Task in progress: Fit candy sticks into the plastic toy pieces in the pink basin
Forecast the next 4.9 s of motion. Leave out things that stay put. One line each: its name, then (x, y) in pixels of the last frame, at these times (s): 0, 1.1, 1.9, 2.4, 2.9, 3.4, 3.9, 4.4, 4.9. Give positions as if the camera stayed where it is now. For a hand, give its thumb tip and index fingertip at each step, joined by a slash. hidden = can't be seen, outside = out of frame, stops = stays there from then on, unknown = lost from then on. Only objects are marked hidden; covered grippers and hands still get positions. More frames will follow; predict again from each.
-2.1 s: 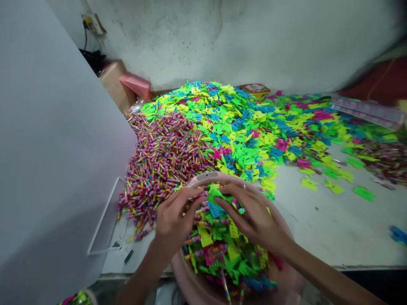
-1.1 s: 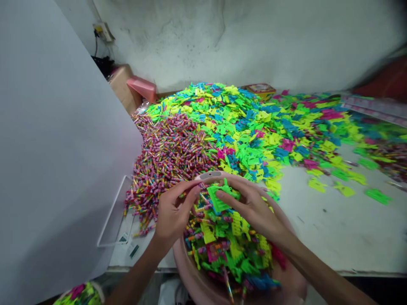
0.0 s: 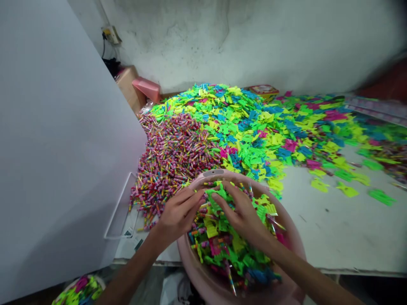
green plastic toy piece: (218, 199) (216, 203) (211, 183) stops
magenta plastic toy piece: hidden hidden (223, 155) (220, 145) (212, 184) (211, 196) (216, 205) (212, 204) (215, 217)
striped candy stick: hidden hidden hidden (176, 165) (189, 189) (186, 200) (200, 202) (197, 204) (187, 211)
left hand: (201, 201)/(210, 193) (215, 214)/(204, 194) (179, 169)/(175, 163) (176, 170)/(178, 165) (195, 191)/(194, 186) (195, 201)/(194, 193) (196, 213)/(208, 204) (198, 209)/(202, 203) (195, 211)/(198, 200)
right hand: (211, 193)/(211, 191) (212, 194)/(213, 185) (220, 153)/(222, 149) (218, 147)/(217, 146) (205, 188)/(207, 179) (205, 197)/(205, 188) (209, 204)/(211, 199) (206, 198)/(204, 196) (207, 208)/(205, 210)

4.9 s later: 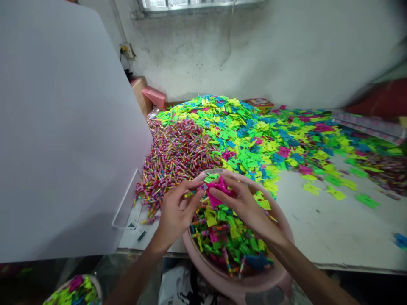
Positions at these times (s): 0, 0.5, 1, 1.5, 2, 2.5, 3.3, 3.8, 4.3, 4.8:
magenta plastic toy piece: (218, 191) (217, 196) (215, 199) (216, 197) (224, 190) (212, 211) stops
striped candy stick: (194, 191) (197, 192) (200, 197) hidden hidden hidden hidden hidden hidden hidden
yellow plastic toy piece: hidden hidden hidden hidden hidden hidden (220, 175) (219, 188) (215, 190) (220, 189)
striped candy stick: hidden hidden hidden hidden hidden hidden (198, 177) (198, 185) (199, 187) (200, 193)
left hand: (201, 190)/(202, 184) (198, 197)/(202, 192) (196, 201)/(203, 195) (217, 209)/(205, 186) (217, 198)/(214, 188) (191, 170)/(189, 164) (205, 176)/(202, 176) (206, 186)/(205, 183) (200, 189)/(200, 185) (203, 197)/(202, 188)
right hand: (211, 187)/(209, 191) (209, 190)/(213, 197) (206, 193)/(211, 201) (210, 189)/(210, 193) (218, 184)/(217, 186) (225, 155)/(225, 153) (216, 171)/(216, 166) (214, 183)/(210, 177) (215, 197)/(213, 174) (214, 186)/(213, 190)

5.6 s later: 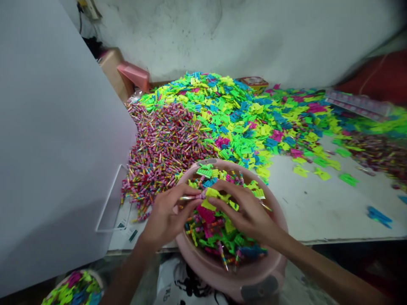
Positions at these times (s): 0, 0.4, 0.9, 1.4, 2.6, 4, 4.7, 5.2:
yellow plastic toy piece: (213, 199) (218, 195) (222, 198) (222, 202) (222, 204) (204, 194) (206, 180) (206, 180)
striped candy stick: (193, 197) (195, 191) (197, 187) (202, 191) (204, 192) hidden hidden hidden
left hand: (200, 200)/(201, 195) (200, 193)/(201, 185) (198, 192)/(204, 180) (198, 198)/(209, 183) (199, 200)/(209, 185) (203, 206)/(198, 196) (166, 168)/(162, 162) (153, 151)/(153, 151)
right hand: (211, 197)/(210, 197) (213, 191)/(219, 193) (216, 194)/(215, 190) (216, 198)/(221, 203) (219, 197)/(226, 204) (200, 185)/(198, 183) (205, 143)/(207, 137) (213, 129)/(215, 126)

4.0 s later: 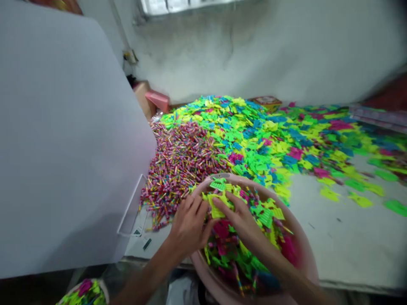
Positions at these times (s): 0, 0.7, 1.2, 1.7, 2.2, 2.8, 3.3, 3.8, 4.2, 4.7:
yellow plastic toy piece: (217, 205) (219, 191) stops
green plastic toy piece: hidden hidden (230, 145) (212, 190) (219, 199) (223, 215) (225, 219) (231, 210) (237, 230) (239, 227)
striped candy stick: hidden hidden (167, 162) (190, 188) (190, 211) (194, 217) (208, 215) (208, 209) hidden hidden
left hand: (216, 215)/(211, 205) (181, 178)/(177, 172) (171, 161)/(171, 162) (192, 187)/(193, 182) (199, 213)/(199, 202) (203, 219)/(204, 209) (206, 223)/(212, 218) (212, 215)/(218, 205) (211, 234)/(228, 219) (220, 228)/(233, 217)
right hand: (213, 194)/(211, 193) (218, 156)/(220, 151) (225, 144)/(227, 141) (207, 188)/(208, 185) (210, 207)/(213, 205) (220, 221)/(216, 215) (224, 225)/(219, 221) (227, 215)/(224, 210) (250, 237)/(231, 222) (247, 235)/(234, 218)

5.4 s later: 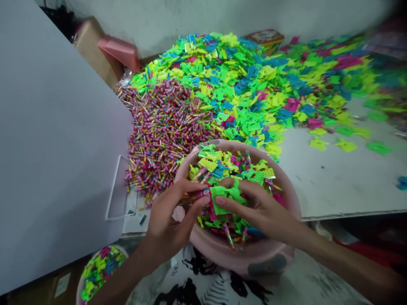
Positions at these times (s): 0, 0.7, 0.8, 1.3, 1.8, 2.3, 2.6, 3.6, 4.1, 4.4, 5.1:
green plastic toy piece: (225, 199) (223, 204) (221, 204) (217, 193) (219, 187) hidden hidden hidden hidden hidden hidden
green plastic toy piece: hidden hidden hidden hidden hidden hidden hidden (211, 169) (218, 177) (219, 181) (219, 189)
striped candy stick: hidden hidden hidden hidden hidden hidden hidden (185, 174) (184, 184) (188, 183) (200, 182)
left hand: (204, 199)/(206, 189) (202, 202)/(206, 193) (200, 200)/(205, 192) (219, 205)/(205, 176) (217, 197)/(213, 185) (180, 155)/(180, 152) (180, 154)/(179, 155) (188, 174)/(194, 166) (193, 184)/(194, 175) (198, 187)/(200, 174) (194, 190)/(205, 183)
right hand: (215, 199)/(218, 203) (211, 200)/(214, 206) (209, 198)/(210, 204) (206, 185)/(211, 194) (210, 179)/(213, 188) (242, 121)/(243, 119) (233, 119)/(233, 115) (211, 167)/(204, 159) (210, 181)/(210, 173) (210, 185)/(214, 189) (207, 184)/(209, 188)

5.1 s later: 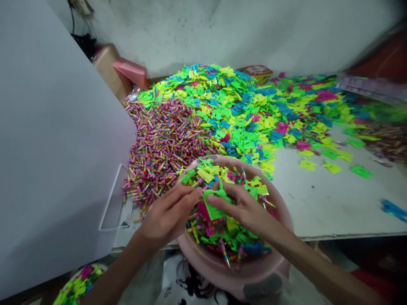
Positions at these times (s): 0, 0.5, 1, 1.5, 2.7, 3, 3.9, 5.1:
green plastic toy piece: (216, 203) (214, 201) (213, 201) (208, 188) hidden hidden hidden hidden
green plastic toy piece: hidden hidden hidden hidden (220, 183) (223, 190) (223, 194) (220, 202)
striped candy stick: hidden hidden hidden hidden (194, 178) (199, 182) (206, 184) (203, 196)
left hand: (194, 202)/(205, 195) (214, 212)/(203, 183) (218, 210)/(208, 198) (178, 163)/(175, 158) (202, 176)/(203, 176) (208, 179)/(211, 178) (206, 188)/(213, 179) (200, 200)/(208, 194)
right hand: (206, 196)/(208, 200) (205, 193)/(210, 199) (209, 189)/(211, 198) (250, 139)/(250, 141) (218, 183)/(215, 181) (222, 185)/(217, 182) (222, 193)/(221, 189) (218, 204)/(215, 204)

